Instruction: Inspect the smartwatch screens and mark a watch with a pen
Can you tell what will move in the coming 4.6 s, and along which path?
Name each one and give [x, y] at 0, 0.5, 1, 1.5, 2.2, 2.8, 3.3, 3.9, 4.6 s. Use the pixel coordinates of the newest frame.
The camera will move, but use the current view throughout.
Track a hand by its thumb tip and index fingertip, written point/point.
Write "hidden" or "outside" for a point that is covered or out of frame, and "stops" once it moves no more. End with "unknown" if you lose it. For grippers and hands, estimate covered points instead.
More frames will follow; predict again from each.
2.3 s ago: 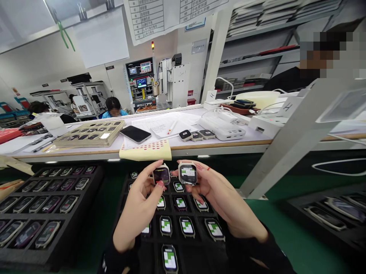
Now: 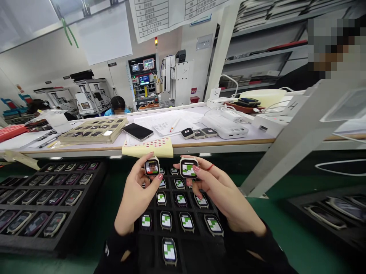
silver smartwatch body: [152, 167] [159, 229] [157, 228] stops
silver smartwatch body: [189, 168] [200, 201] [188, 225] [191, 231] [207, 241] [208, 241] [208, 241] [206, 239] [206, 238]
left hand: [161, 174]/[151, 154] [163, 237]/[161, 212] [191, 253]/[175, 204] [205, 248]/[187, 216] [209, 260]/[204, 225] [206, 235]/[210, 239] [205, 238]/[208, 242] [203, 239]/[207, 242] [202, 248]/[212, 256]
right hand: [190, 163]/[181, 159] [198, 210]/[190, 181] [190, 237]/[178, 203] [205, 243]/[197, 222] [231, 232]/[227, 238] [224, 247]/[218, 246] [222, 248]/[218, 246] [218, 242]/[211, 239] [217, 245]/[209, 248]

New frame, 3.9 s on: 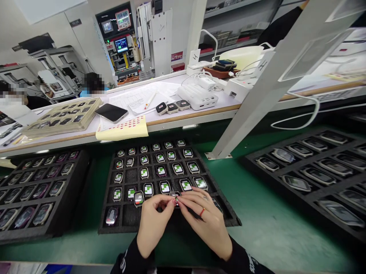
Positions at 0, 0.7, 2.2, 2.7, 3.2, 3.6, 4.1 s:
clear screen protector film: hidden hidden [177, 217] [176, 217] [175, 218] [165, 201] hidden
left hand: [173, 200]/[177, 201] [173, 206]/[179, 210] [168, 214]/[174, 216] [167, 215]/[174, 217] [165, 215]/[171, 216] [160, 205]/[165, 205] [173, 208]/[173, 189]
right hand: [183, 200]/[177, 200] [183, 202]/[176, 206] [191, 122]/[193, 116] [191, 123]/[190, 128] unknown

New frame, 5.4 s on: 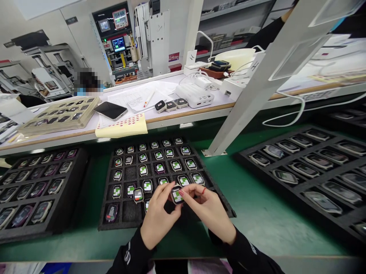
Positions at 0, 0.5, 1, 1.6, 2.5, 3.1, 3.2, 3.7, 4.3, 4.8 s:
silver smartwatch body: [177, 195] [175, 194] [176, 184] [177, 178] [169, 154] [171, 152] [171, 153] [170, 159] [173, 168] [173, 170]
clear screen protector film: hidden [185, 194] hidden hidden hidden hidden hidden [188, 162] [175, 169] [174, 172]
left hand: [175, 204]/[176, 183] [173, 201]/[173, 182] [172, 190]/[179, 173] [171, 184]/[178, 169] [168, 163]/[169, 138] [171, 163]/[172, 135] [172, 163]/[172, 135] [170, 168]/[170, 141] [174, 175]/[174, 148] [176, 177]/[176, 152]
right hand: [180, 190]/[181, 195] [185, 186]/[185, 189] [175, 184]/[172, 180] [173, 179]/[170, 175] [186, 158]/[175, 147] [179, 157]/[172, 144] [177, 158]/[173, 144] [197, 152]/[195, 140] [179, 163]/[181, 169] [181, 165]/[181, 172]

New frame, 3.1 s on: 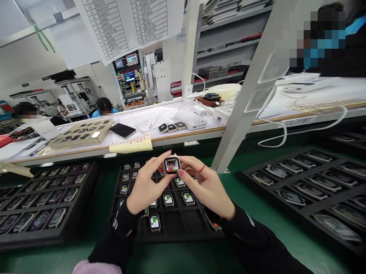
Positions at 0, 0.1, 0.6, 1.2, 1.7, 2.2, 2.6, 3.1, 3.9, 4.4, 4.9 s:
silver smartwatch body: [172, 164] [172, 165] [171, 170] [174, 177] [174, 178] [173, 179] [173, 180] [172, 180] [170, 181] [170, 183] [175, 186]
clear screen protector film: hidden hidden [183, 171] [174, 177] [174, 179] [173, 180] [173, 180] hidden hidden hidden hidden
left hand: [173, 174]/[172, 151] [173, 174]/[172, 151] [172, 178]/[171, 156] [175, 184]/[174, 161] [176, 186]/[175, 164] [176, 187]/[176, 165] [175, 188]/[176, 166] [174, 187]/[174, 167] [176, 192]/[167, 168] [178, 196]/[168, 170] [182, 200]/[174, 174]
right hand: [178, 168]/[173, 158] [176, 169]/[173, 158] [189, 164]/[189, 156] [177, 172]/[179, 177] [178, 174]/[178, 179] [178, 174]/[178, 180] [177, 175]/[176, 179] [176, 175]/[174, 178] [180, 187]/[174, 186] [181, 188]/[174, 192] [184, 188]/[180, 194]

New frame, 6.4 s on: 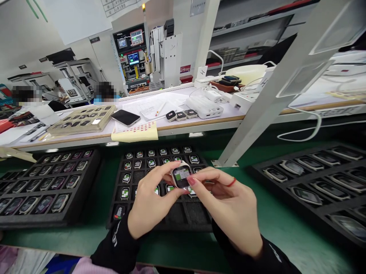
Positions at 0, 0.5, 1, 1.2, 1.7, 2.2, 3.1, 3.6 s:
right hand: [189, 177]/[191, 183] [190, 178]/[192, 184] [188, 178]/[191, 183] [188, 176]/[189, 183] [187, 177]/[189, 183] [186, 177]/[188, 183] [181, 175]/[176, 164] [188, 169]/[168, 175]

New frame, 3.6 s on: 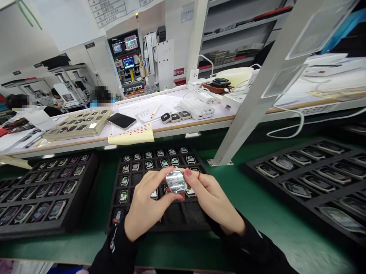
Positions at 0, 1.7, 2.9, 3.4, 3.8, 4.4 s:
silver smartwatch body: hidden hidden [134, 198] [134, 200] [123, 188] [134, 180]
silver smartwatch body: [176, 181] [178, 186] [170, 211] [171, 215] stops
left hand: [179, 194]/[176, 168] [182, 201]/[175, 170] [132, 222]/[136, 210] [137, 213]/[134, 189] [149, 203]/[142, 177] [157, 198]/[151, 178]
right hand: [182, 169]/[164, 176] [180, 191]/[173, 172] [169, 211]/[160, 195] [149, 207]/[143, 196] [148, 193]/[140, 180] [158, 182]/[156, 186]

